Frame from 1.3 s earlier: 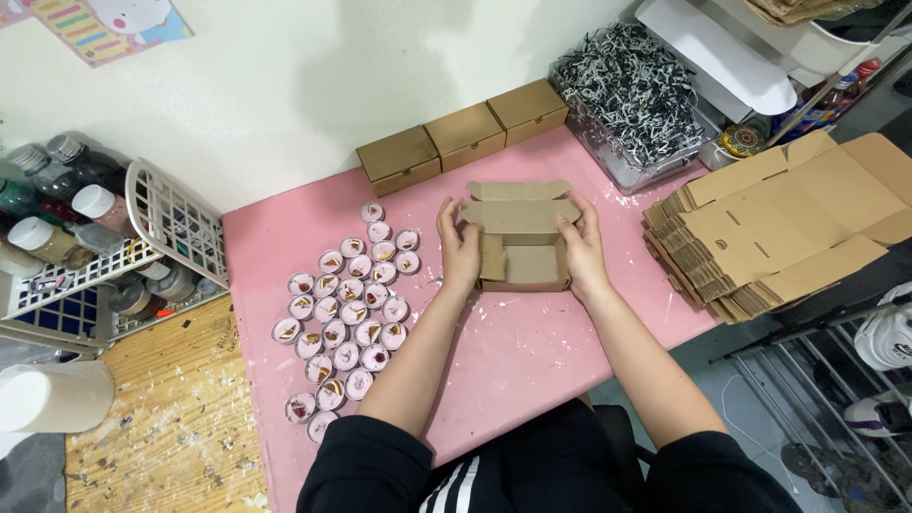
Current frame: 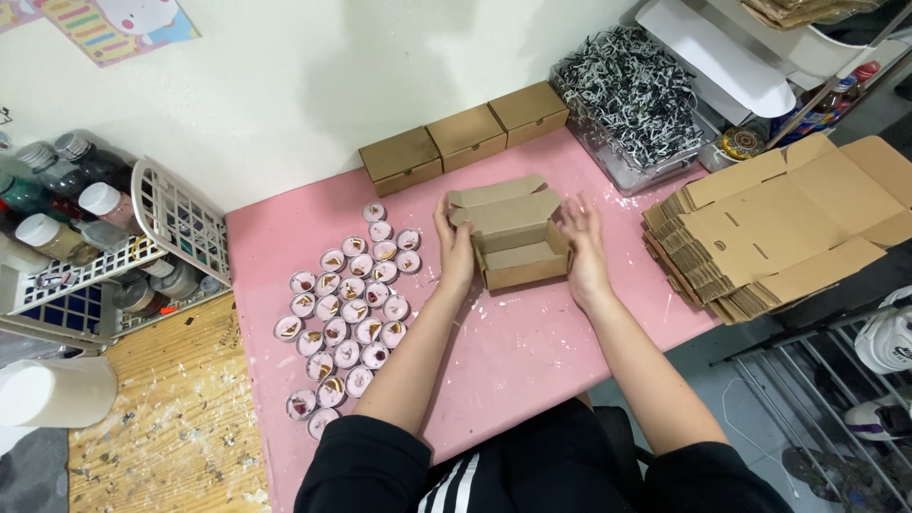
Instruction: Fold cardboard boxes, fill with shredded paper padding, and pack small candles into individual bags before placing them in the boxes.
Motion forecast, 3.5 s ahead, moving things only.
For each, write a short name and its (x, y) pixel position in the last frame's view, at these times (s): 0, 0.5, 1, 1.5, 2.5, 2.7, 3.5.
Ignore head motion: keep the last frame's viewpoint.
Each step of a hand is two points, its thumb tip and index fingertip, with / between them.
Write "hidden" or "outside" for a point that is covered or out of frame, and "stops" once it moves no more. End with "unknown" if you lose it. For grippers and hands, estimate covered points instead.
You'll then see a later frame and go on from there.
open brown cardboard box: (510, 237) (518, 227) (517, 224) (507, 210) (517, 220) stops
left hand: (467, 223)/(443, 192) (472, 231)/(444, 200) (490, 253)/(467, 236) (475, 242)/(460, 228) (475, 224)/(454, 226) (530, 191)/(519, 177) (628, 117)/(628, 97)
right hand: (570, 222)/(586, 190) (554, 241)/(563, 213) (559, 235)/(557, 218) (547, 246)/(540, 230) (618, 208)/(642, 176) (661, 129)/(693, 92) (650, 120)/(667, 70)

